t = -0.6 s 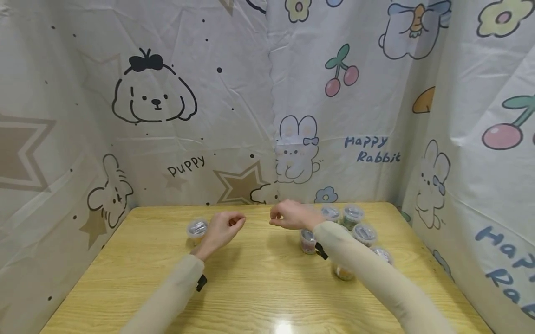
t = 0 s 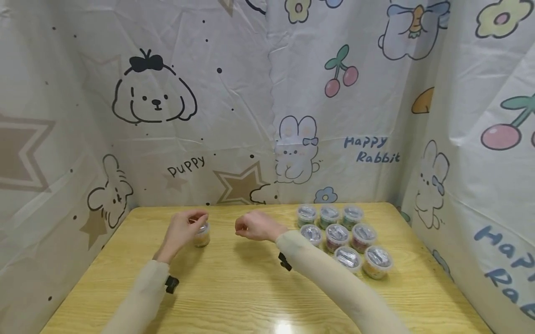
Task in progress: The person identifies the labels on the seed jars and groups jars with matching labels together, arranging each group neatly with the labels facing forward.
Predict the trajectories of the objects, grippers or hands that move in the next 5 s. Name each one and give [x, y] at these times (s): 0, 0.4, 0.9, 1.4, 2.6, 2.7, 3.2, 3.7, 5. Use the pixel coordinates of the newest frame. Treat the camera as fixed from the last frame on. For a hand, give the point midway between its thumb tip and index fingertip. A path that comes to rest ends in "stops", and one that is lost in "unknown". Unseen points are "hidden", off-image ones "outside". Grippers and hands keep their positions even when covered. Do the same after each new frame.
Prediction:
small clear lidded jar of yellow seeds: [201, 233] [201, 233] [200, 233] [207, 233] [232, 219] [234, 219] [244, 220] [245, 222] [250, 222]
left hand: [210, 214] [195, 217] [199, 229] [204, 234] [231, 216] [234, 216] [243, 215] [242, 218] [250, 218]
right hand: [237, 232] [222, 227] [210, 230] [215, 230] [238, 212] [240, 211] [250, 212] [253, 215] [258, 219]

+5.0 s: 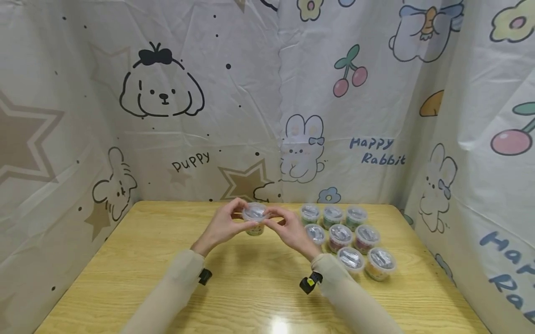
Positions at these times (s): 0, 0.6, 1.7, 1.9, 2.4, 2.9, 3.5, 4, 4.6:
small clear lidded jar of yellow seeds: [255, 219] [263, 229] [280, 242] [283, 245] [296, 247] [306, 256] [317, 262] stops
left hand: [254, 216] [262, 227] [275, 245] [278, 248] [289, 247] [294, 249] [287, 249] stops
right hand: [262, 216] [270, 228] [285, 247] [289, 250] [301, 251] [312, 260] [323, 267] stops

